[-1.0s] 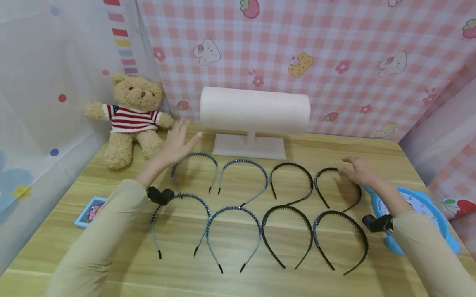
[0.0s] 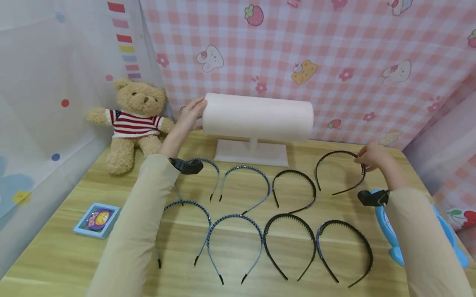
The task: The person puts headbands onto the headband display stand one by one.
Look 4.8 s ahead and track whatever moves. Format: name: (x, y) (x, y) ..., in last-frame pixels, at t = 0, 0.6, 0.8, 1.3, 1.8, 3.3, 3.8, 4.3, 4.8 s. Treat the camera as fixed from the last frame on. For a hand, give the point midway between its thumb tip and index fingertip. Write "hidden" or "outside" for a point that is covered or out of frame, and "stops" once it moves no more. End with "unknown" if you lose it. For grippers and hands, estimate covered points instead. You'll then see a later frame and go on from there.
black headband with blue beads: (341, 152) (333, 125) (335, 123) (329, 112) (304, 115) (276, 116) (251, 116) (238, 115) (220, 116)
right hand: (348, 157) (332, 131) (330, 127) (322, 112) (302, 105) (273, 116) (249, 113) (235, 113) (218, 112)

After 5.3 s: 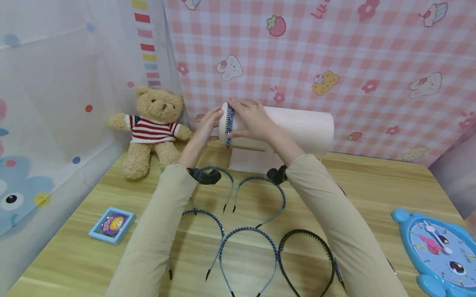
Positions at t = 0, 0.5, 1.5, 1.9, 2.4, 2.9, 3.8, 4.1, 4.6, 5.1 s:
black headband with blue beads: (304, 194) (304, 194) (325, 170) (352, 152) (350, 133) (334, 130) (329, 132) (327, 131) (318, 130) (301, 129)
right hand: (228, 120) (253, 112) (332, 174) (359, 161) (343, 139) (328, 127) (321, 122) (319, 127) (311, 128) (294, 125)

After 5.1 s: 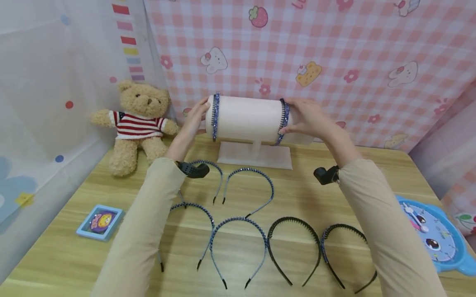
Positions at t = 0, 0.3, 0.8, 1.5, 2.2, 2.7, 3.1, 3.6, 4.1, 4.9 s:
black headband with blue beads: (284, 120) (270, 119) (255, 118) (241, 117) (238, 118) (233, 117) (227, 117) stops
right hand: (280, 117) (266, 116) (250, 114) (238, 113) (235, 113) (228, 112) (223, 112) (223, 111) (252, 136) (269, 175)

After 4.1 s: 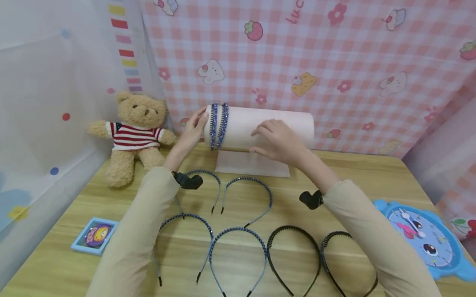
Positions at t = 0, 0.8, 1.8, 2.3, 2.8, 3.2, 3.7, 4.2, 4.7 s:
light blue beaded headband: (248, 178) (253, 177) (321, 149) (319, 122) (304, 127) (297, 128) (273, 128) (247, 127) (234, 127)
right hand: (249, 145) (266, 183) (317, 156) (311, 129) (301, 118) (290, 124) (268, 124) (243, 121) (229, 121)

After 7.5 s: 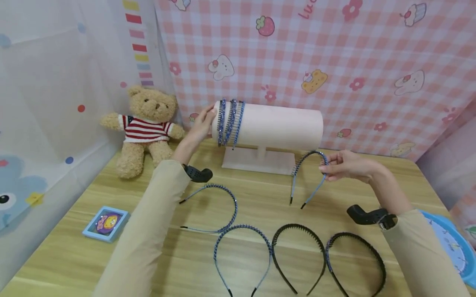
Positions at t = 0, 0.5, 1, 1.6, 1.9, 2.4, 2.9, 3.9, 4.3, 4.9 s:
light blue beaded headband: (318, 152) (332, 126) (311, 125) (305, 126) (286, 125) (268, 124) (253, 123) stops
black headband with blue beads: (350, 234) (350, 234) (350, 234) (350, 234) (350, 234) (350, 234) (350, 234) (350, 234) (350, 234) (344, 213)
right hand: (316, 170) (317, 145) (307, 138) (294, 125) (277, 126) (258, 124) (247, 123) (250, 158) (316, 214) (346, 209)

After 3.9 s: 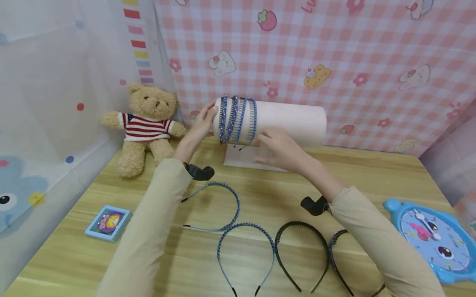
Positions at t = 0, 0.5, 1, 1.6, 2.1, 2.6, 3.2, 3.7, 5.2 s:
black headband with blue beads: (343, 232) (343, 232) (352, 212) (351, 152) (331, 124) (320, 127) (320, 126) (308, 124) (264, 120)
right hand: (252, 156) (319, 212) (350, 207) (337, 147) (325, 114) (312, 114) (313, 122) (301, 122) (264, 115)

